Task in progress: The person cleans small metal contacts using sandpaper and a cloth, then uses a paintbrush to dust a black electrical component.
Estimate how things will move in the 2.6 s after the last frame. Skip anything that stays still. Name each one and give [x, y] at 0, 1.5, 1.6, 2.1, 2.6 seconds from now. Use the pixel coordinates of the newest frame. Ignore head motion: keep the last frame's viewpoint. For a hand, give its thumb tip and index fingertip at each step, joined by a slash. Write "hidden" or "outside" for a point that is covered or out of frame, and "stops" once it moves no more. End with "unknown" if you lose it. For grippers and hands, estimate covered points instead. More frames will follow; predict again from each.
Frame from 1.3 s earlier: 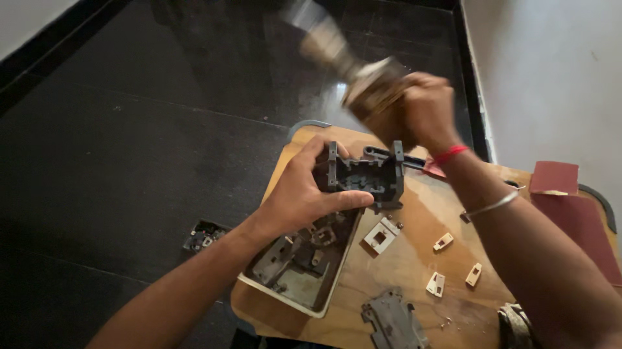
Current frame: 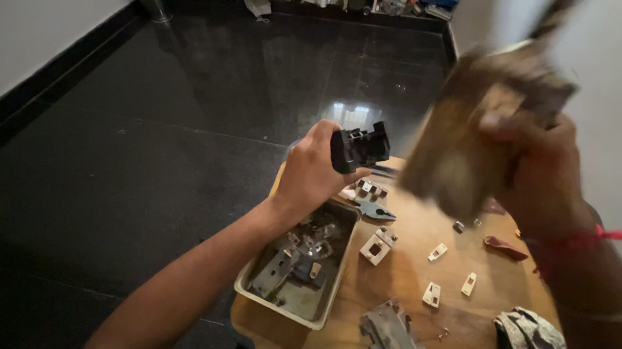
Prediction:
wide paintbrush: [501, 99] [444, 156] [465, 128] [518, 130] [505, 131]
black electrical component housing: [360, 148] [379, 156] [384, 155] [389, 151] [385, 159]
left hand: [369, 172]/[338, 133] [384, 169]/[371, 135] [384, 171]/[373, 136] [393, 172]/[379, 131] [401, 181]/[388, 139]
right hand: [475, 135]/[471, 122] [430, 173]/[449, 158] [451, 159]/[475, 149] [478, 153]/[506, 122] [477, 153]/[486, 126]

